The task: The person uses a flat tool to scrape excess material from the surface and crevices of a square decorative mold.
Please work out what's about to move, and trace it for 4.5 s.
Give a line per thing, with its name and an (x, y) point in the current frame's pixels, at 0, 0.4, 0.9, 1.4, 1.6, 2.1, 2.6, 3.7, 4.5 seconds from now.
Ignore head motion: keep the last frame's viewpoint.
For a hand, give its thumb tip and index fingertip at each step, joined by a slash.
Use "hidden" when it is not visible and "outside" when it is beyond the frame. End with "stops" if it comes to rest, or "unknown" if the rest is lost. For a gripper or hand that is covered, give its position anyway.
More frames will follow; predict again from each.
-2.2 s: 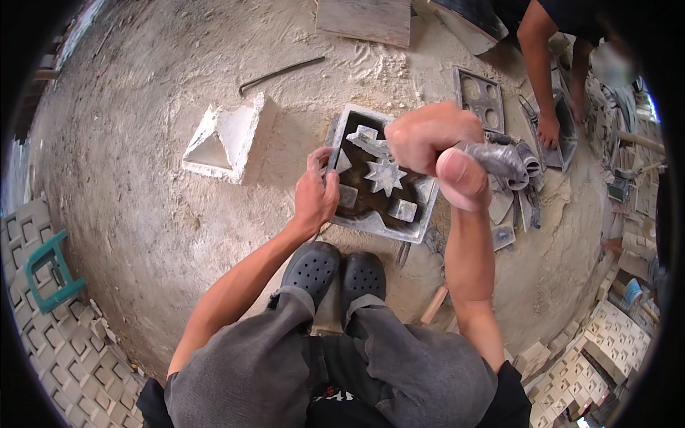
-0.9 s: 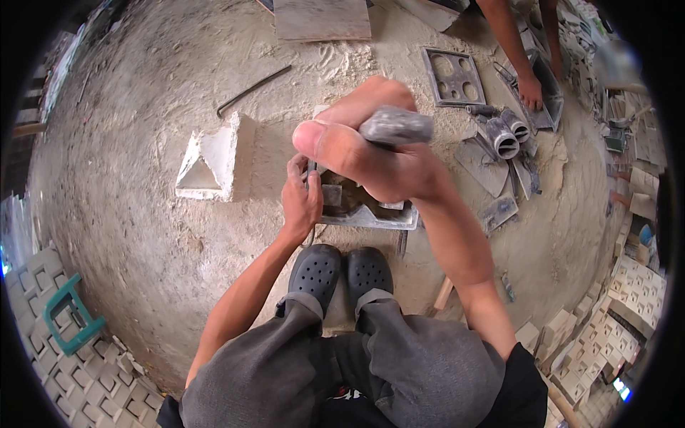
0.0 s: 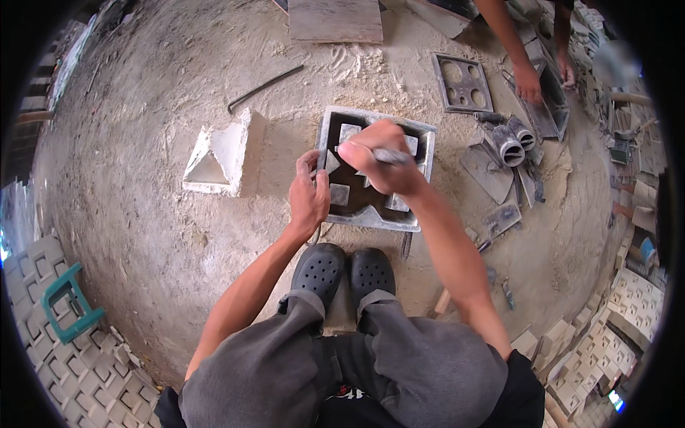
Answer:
flat metal tamping tool: (377, 154) (372, 151) (368, 139) (376, 153) (392, 168) (387, 146) (389, 149) (390, 168) (375, 196)
right hand: (339, 150)/(361, 164) (337, 142)/(364, 160) (335, 133)/(359, 153) (343, 129)/(355, 158) (368, 130)/(383, 169) (359, 104)/(375, 154) (365, 108)/(372, 153) (387, 125)/(393, 167) (340, 198)/(371, 200)

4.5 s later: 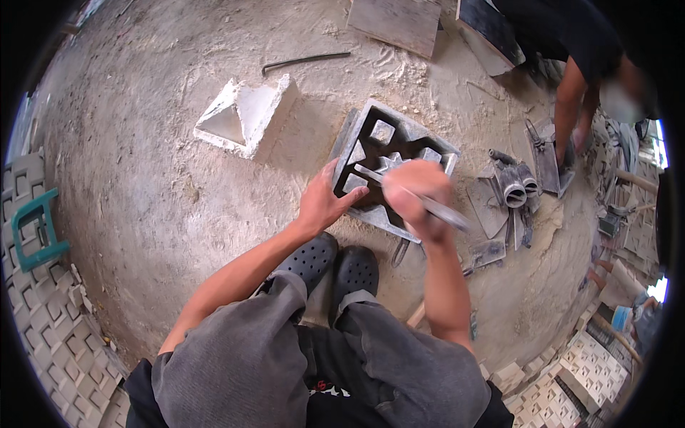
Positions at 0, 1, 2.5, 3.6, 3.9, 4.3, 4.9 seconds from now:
flat metal tamping tool: (412, 197) (418, 182) (429, 183) (430, 212) (427, 211) (429, 213) (427, 221)
left hand: (365, 191)/(337, 160) (365, 195)/(337, 161) (370, 194)/(341, 158) (343, 173)/(341, 160) stops
right hand: (381, 188)/(403, 200) (393, 176)/(409, 192) (413, 149)/(409, 184) (431, 176)/(417, 205) (423, 177)/(408, 202) (411, 204)/(410, 216) (409, 206)/(405, 208)

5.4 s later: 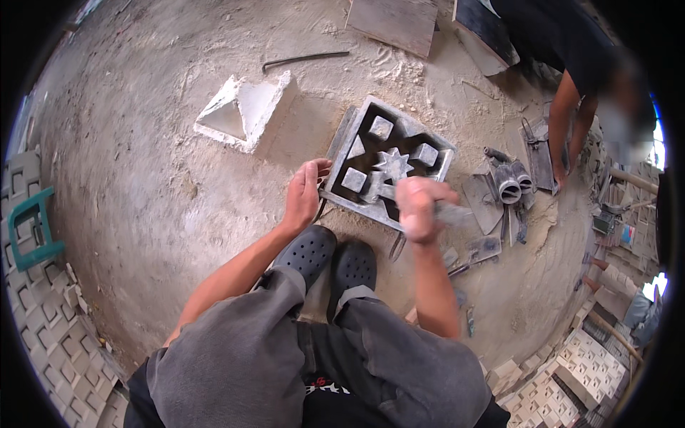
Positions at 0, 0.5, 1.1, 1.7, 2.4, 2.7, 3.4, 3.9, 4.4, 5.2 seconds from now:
flat metal tamping tool: (417, 202) (410, 198) (389, 195) (381, 201) (422, 241) (410, 224) (398, 228) (396, 246) (422, 220) (434, 232)
left hand: (310, 164)/(327, 165) (311, 165)/(330, 165) (310, 163)/(328, 164) (314, 162)/(333, 165) (313, 162)/(331, 163) (315, 161)/(331, 163) (315, 158)/(331, 158) (308, 157)/(325, 156) (348, 193)/(347, 162) (350, 224)/(339, 158)
right hand: (415, 193)/(408, 199) (389, 167)/(388, 194) (362, 167)/(355, 188) (353, 180)/(355, 191) (461, 296)/(441, 258) (447, 259)/(410, 234) (375, 225)/(395, 236) (377, 243)/(398, 251) (475, 240)/(466, 254) (476, 281)/(471, 276)

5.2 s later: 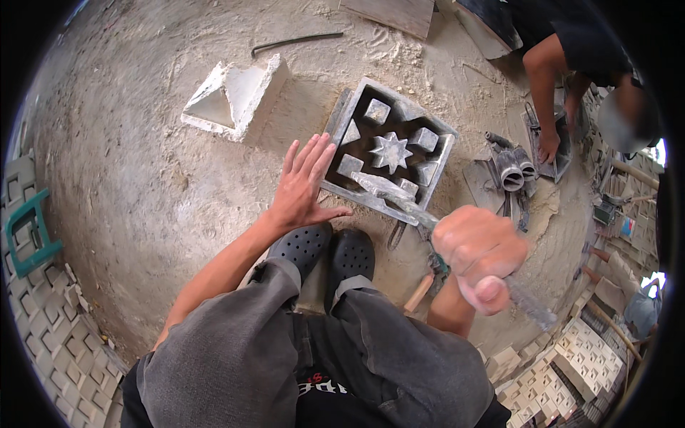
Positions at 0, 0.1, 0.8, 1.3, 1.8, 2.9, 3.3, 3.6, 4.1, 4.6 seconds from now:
flat metal tamping tool: (439, 229) (443, 245) (404, 195) (404, 218) (369, 208) (419, 209) (414, 198) (446, 209) (423, 192) (423, 192)
left hand: (348, 213)/(336, 144) (350, 210)/(335, 138) (352, 210)/(320, 131) (350, 210)/(317, 133) (345, 206)/(329, 136) (351, 212)/(343, 150) stops
right hand: (483, 287)/(477, 276) (450, 280)/(459, 271) (384, 175)/(391, 200) (374, 201)/(376, 214) (338, 193)/(355, 211) (385, 218)/(415, 210) (385, 200)/(415, 203) (419, 202)/(435, 215) (399, 174)/(407, 193) (397, 189)/(415, 202)

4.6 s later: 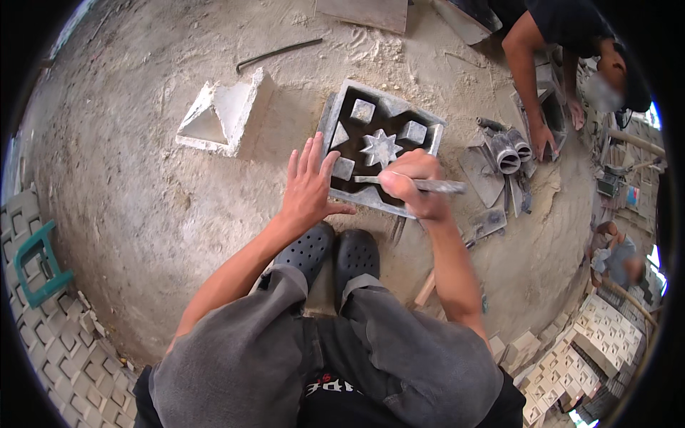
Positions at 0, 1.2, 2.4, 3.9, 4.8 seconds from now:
flat metal tamping tool: (411, 184) (401, 183) (419, 196) (425, 185) (411, 193)
left hand: (351, 213)/(336, 155) (352, 211)/(335, 153) (353, 211)/(335, 153) (351, 209)/(333, 152) (353, 209)/(322, 143)
right hand: (385, 184)/(405, 195) (388, 151)/(386, 179) (409, 185)/(413, 206) (397, 170)/(392, 182) (400, 163)/(392, 189)

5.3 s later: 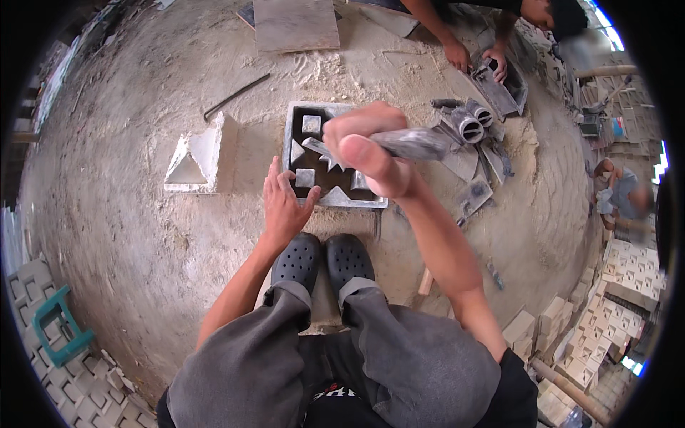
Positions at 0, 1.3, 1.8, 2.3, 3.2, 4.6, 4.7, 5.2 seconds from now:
flat metal tamping tool: (377, 144) (303, 137) (314, 140) (391, 168) (408, 191) (377, 181) (370, 176) (366, 173)
left hand: (317, 190)/(291, 175) (307, 188)/(284, 166) (314, 188)/(289, 168) (269, 180)/(290, 127) (321, 212)/(328, 146) (326, 215)/(333, 150) stops
right hand: (335, 146)/(362, 159) (271, 145)/(276, 156) (282, 141)/(303, 158) (370, 97)/(391, 140) (433, 127)/(433, 180) (368, 143)/(372, 181) (363, 144)/(368, 177) (365, 139)/(376, 172)

